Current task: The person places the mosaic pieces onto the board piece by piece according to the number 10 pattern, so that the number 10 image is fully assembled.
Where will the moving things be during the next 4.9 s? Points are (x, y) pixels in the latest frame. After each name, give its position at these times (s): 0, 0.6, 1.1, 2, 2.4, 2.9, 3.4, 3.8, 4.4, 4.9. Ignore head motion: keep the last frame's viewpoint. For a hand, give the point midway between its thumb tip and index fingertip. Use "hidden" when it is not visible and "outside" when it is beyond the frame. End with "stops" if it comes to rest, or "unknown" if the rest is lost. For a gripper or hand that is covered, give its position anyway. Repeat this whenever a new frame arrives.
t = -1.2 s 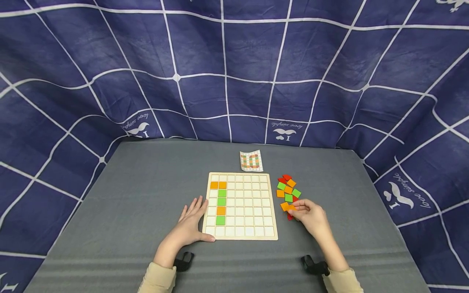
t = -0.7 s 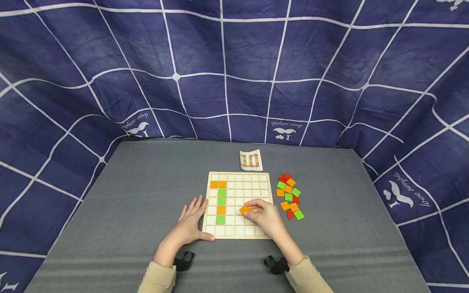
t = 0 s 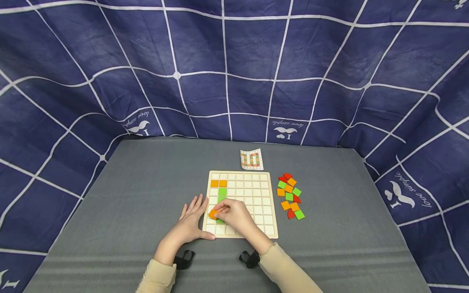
green square tile: (297, 192) (297, 192) (297, 192) (297, 192) (297, 192) (298, 192) (298, 191) (281, 191) (252, 202) (235, 212)
right hand: (210, 216) (207, 219) (211, 211) (278, 185) (294, 192) (295, 193) (294, 193) (279, 193) (248, 204) (231, 213)

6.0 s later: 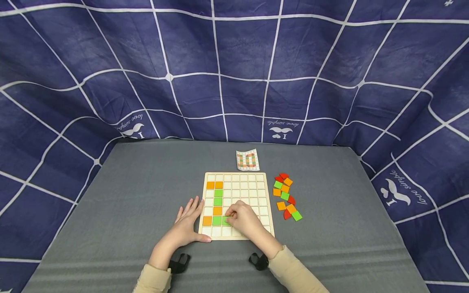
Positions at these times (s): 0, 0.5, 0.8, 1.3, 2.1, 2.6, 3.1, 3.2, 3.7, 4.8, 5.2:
red quarter-circle tile: (284, 176) (284, 176) (284, 175) (284, 175) (284, 175) (277, 173) (248, 174) (243, 177) (236, 185) stops
right hand: (223, 221) (243, 195) (268, 177) (281, 177) (283, 178) (274, 174) (246, 176) (242, 178) (233, 184) (251, 179) (281, 177)

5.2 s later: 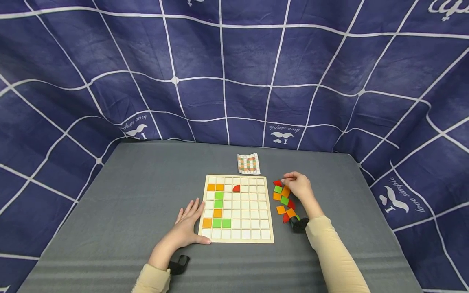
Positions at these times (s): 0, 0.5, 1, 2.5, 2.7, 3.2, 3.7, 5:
orange square tile: (288, 187) (288, 187) (289, 187) (239, 194) stops
right hand: (282, 180) (286, 189) (287, 190) (237, 194) (234, 194) (233, 196) (234, 195) (282, 190)

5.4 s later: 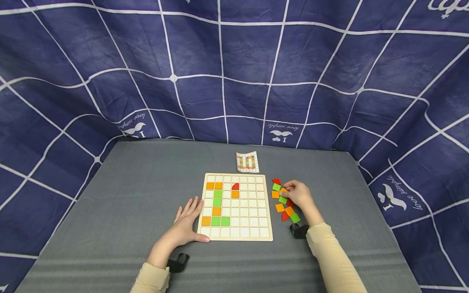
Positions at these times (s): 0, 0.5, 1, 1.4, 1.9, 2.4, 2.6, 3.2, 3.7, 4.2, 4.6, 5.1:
orange square tile: (283, 191) (283, 192) (276, 186) (257, 189) (238, 199) (236, 202) stops
right hand: (281, 192) (282, 193) (276, 187) (255, 189) (235, 198) (232, 202) (231, 203) (232, 203) (253, 188) (278, 185) (276, 189) (274, 189)

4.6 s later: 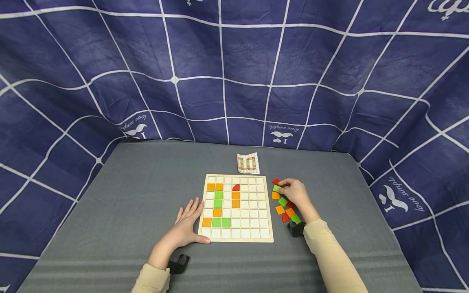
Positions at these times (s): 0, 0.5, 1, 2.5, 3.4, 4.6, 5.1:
green square tile: (277, 188) (277, 187) (276, 187) (235, 211) stops
right hand: (277, 190) (274, 190) (273, 189) (231, 213) (232, 214) (287, 203) (288, 206)

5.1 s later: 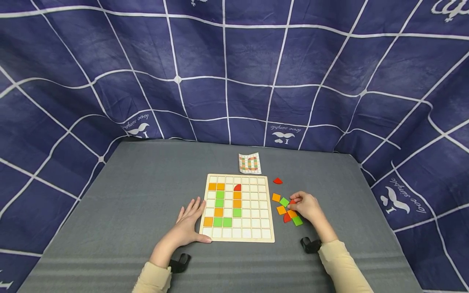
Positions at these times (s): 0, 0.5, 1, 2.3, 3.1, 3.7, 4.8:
red quarter-circle tile: (294, 201) (297, 202) (279, 201) (238, 221) stops
right hand: (289, 206) (293, 208) (274, 203) (235, 223) (241, 216) (276, 196) (284, 204)

